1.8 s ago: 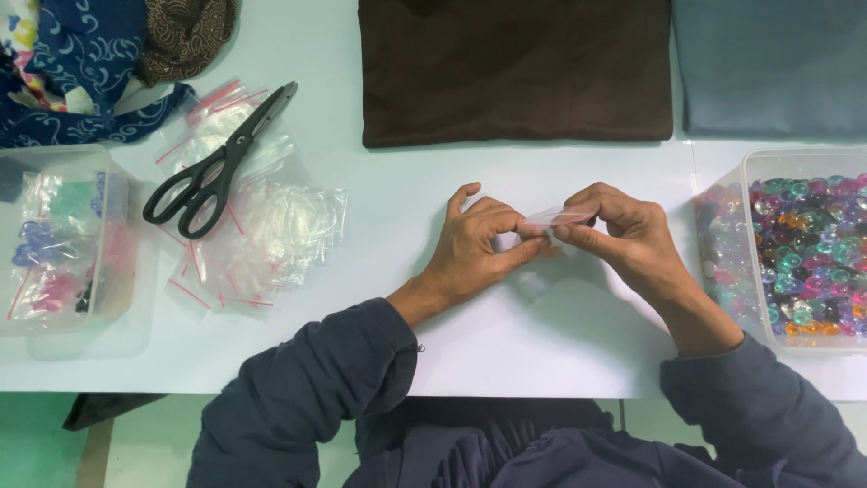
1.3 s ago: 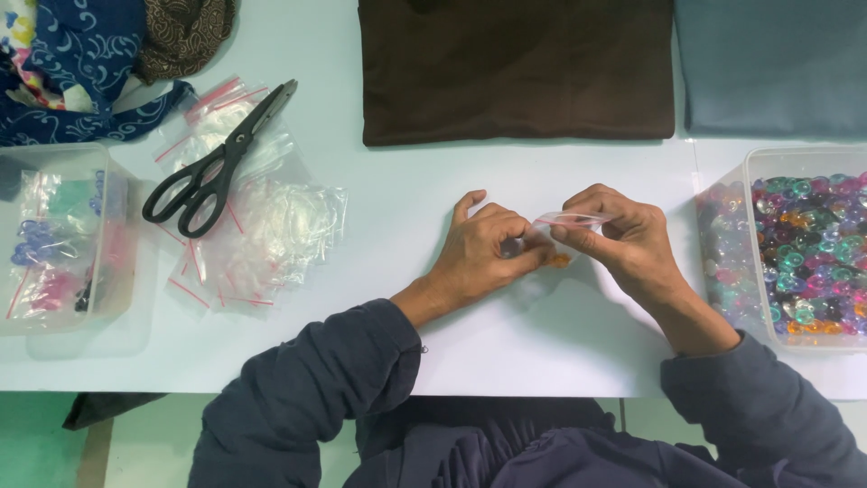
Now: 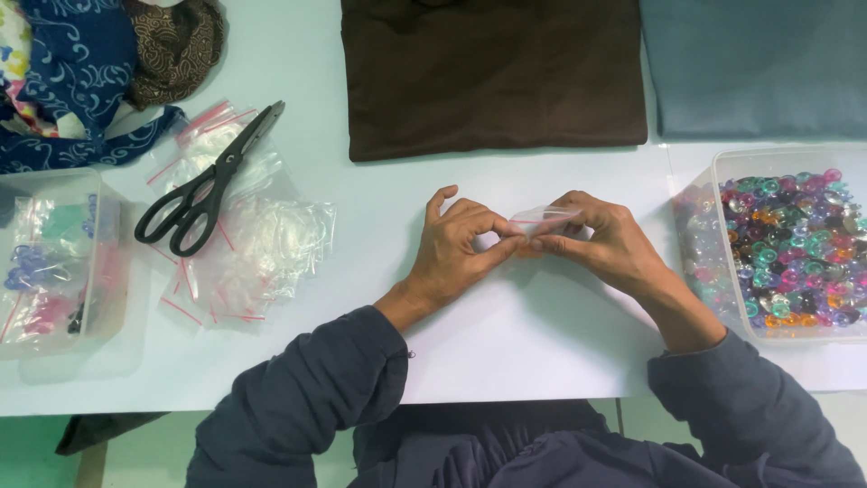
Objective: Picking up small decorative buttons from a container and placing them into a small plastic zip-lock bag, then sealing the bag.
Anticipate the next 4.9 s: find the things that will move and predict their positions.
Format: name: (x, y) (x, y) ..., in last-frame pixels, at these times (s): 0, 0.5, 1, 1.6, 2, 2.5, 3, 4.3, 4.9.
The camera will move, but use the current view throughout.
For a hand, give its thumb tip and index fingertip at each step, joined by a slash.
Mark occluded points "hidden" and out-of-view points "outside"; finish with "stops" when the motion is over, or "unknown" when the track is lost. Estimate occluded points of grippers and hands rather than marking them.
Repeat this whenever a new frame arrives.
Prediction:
small zip-lock bag with orange buttons: (539, 230) (536, 222) (540, 233) (537, 228) (542, 234) (542, 237) (533, 232) (524, 234) (516, 242)
right hand: (532, 247)/(537, 236) (533, 246)/(536, 238) (543, 239)/(544, 231) (551, 234)/(553, 227) (544, 242)/(544, 230) (542, 244)/(540, 229) (531, 254)/(529, 242) (516, 251)/(510, 249) (516, 267)/(507, 262)

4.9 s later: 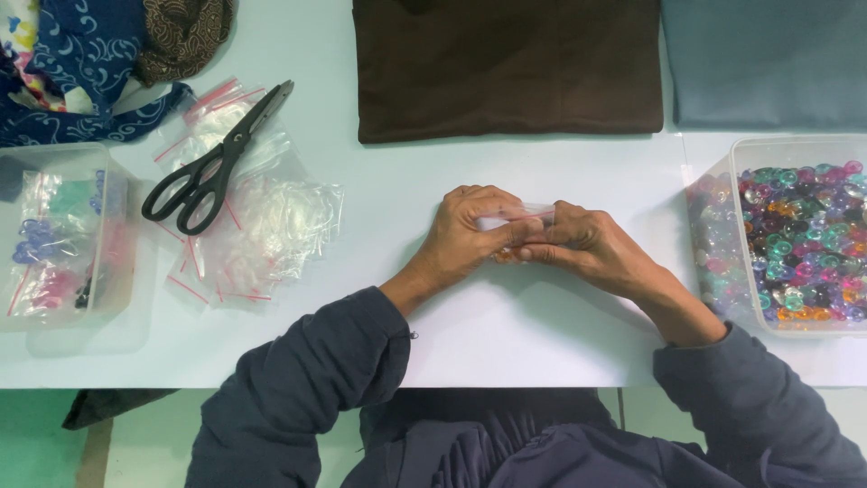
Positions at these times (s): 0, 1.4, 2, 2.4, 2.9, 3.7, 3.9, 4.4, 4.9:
small zip-lock bag with orange buttons: (522, 229) (550, 219) (564, 227) (558, 233) (545, 219) (543, 199) (553, 211) (547, 201) (538, 199)
left hand: (533, 230)/(530, 223) (539, 231)/(536, 229) (547, 252)/(539, 242) (556, 261)/(542, 253) (543, 240)/(533, 235) (530, 213)/(527, 208) (536, 224)/(535, 216) (532, 214)/(531, 209) (530, 227)/(523, 220)
right hand: (521, 255)/(512, 250) (560, 221)/(560, 208) (546, 225)/(550, 222) (539, 233)/(543, 230) (544, 225)/(543, 216) (546, 228)/(548, 212) (534, 236)/(535, 228) (543, 224)/(543, 223) (539, 228)/(542, 227)

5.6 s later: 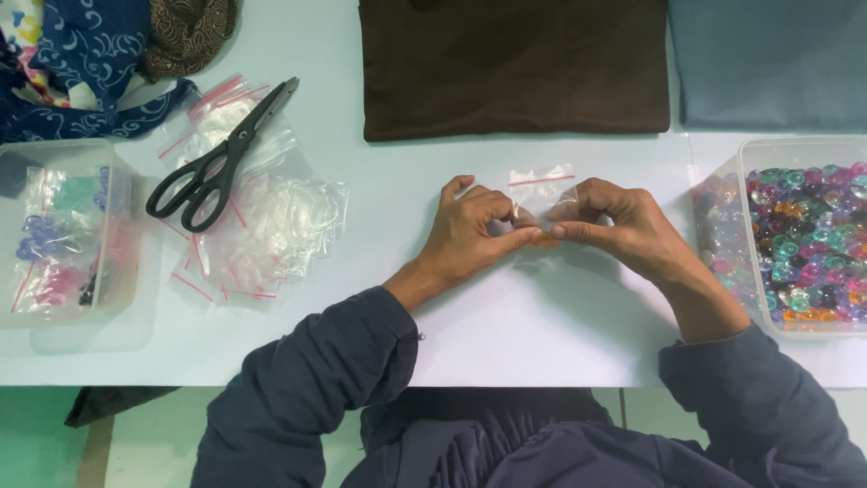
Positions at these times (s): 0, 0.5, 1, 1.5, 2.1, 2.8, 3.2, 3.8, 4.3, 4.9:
small zip-lock bag with orange buttons: (543, 205) (543, 211) (546, 222) (546, 225) (552, 215) (545, 224) (547, 235) (547, 224) (545, 223) (551, 218)
left hand: (538, 235)/(525, 229) (543, 240)/(533, 230) (542, 242)/(534, 235) (546, 248)/(533, 241) (545, 233)/(538, 227) (545, 228)/(538, 221) (554, 240)/(547, 232) (545, 227)/(538, 219) (554, 239)/(546, 219) (538, 214)/(531, 213)
right hand: (552, 235)/(555, 224) (559, 230)/(558, 220) (566, 229)/(567, 220) (569, 229)/(568, 212) (559, 227)/(558, 225) (517, 255)/(523, 245) (512, 264)/(519, 246) (566, 247)/(573, 233) (580, 222)/(586, 214) (588, 215)/(595, 212)

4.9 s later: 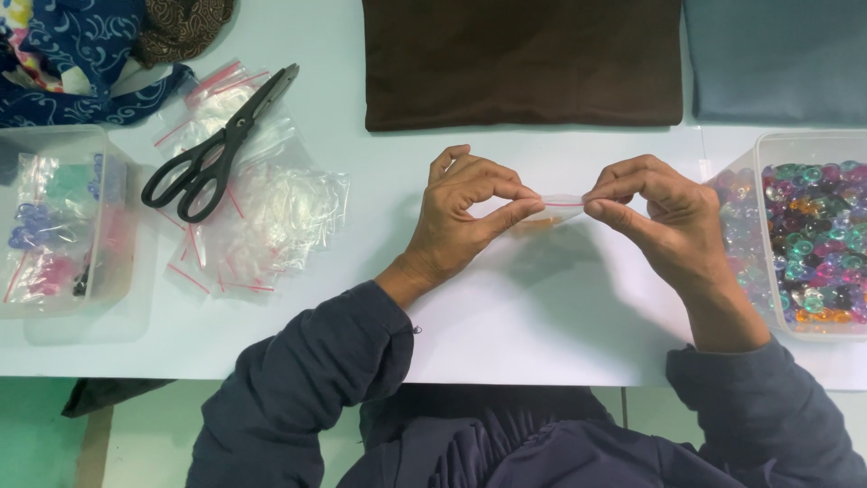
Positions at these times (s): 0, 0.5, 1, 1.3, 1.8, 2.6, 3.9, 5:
small zip-lock bag with orange buttons: (551, 211) (554, 212) (556, 213) (570, 220) (544, 222) (561, 225) (553, 212) (551, 191)
left hand: (539, 207)/(531, 206) (540, 207)/(529, 213) (540, 206)/(526, 211) (559, 227)/(555, 220) (557, 227)/(555, 215) (551, 220)/(545, 220) (547, 214)/(537, 208) (543, 219)/(535, 216)
right hand: (589, 209)/(597, 205) (589, 203)/(594, 205) (589, 209)/(590, 205) (570, 220)/(573, 208) (570, 224)/(572, 216) (576, 235)/(582, 211) (531, 242)/(531, 230) (548, 223)/(551, 219)

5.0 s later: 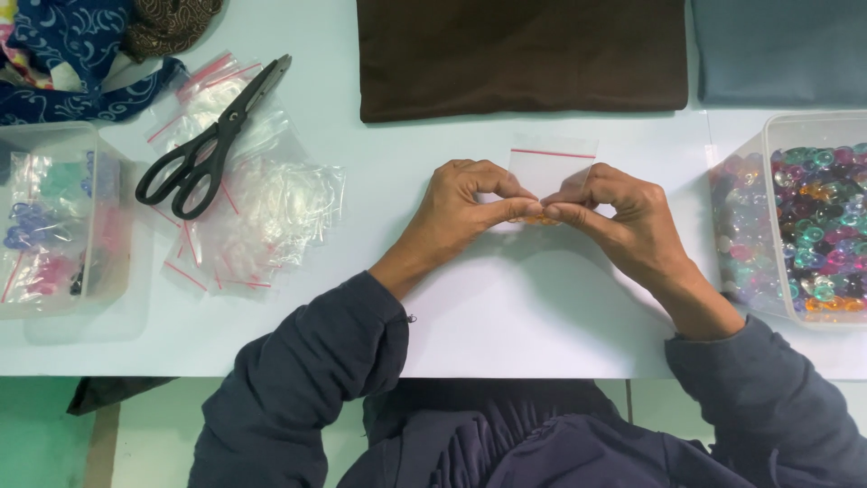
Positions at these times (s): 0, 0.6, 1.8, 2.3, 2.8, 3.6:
small zip-lock bag with orange buttons: (549, 182) (553, 193) (296, 216) (3, 224) (24, 203) (36, 223)
left hand: (540, 211)/(533, 207) (539, 218)/(531, 211) (243, 224)/(253, 212) outside (10, 255)/(31, 252) (98, 215)/(104, 223)
right hand: (547, 215)/(550, 210) (550, 207)/(552, 203) (341, 232)/(313, 182) (64, 215)/(33, 169) (32, 160)/outside outside

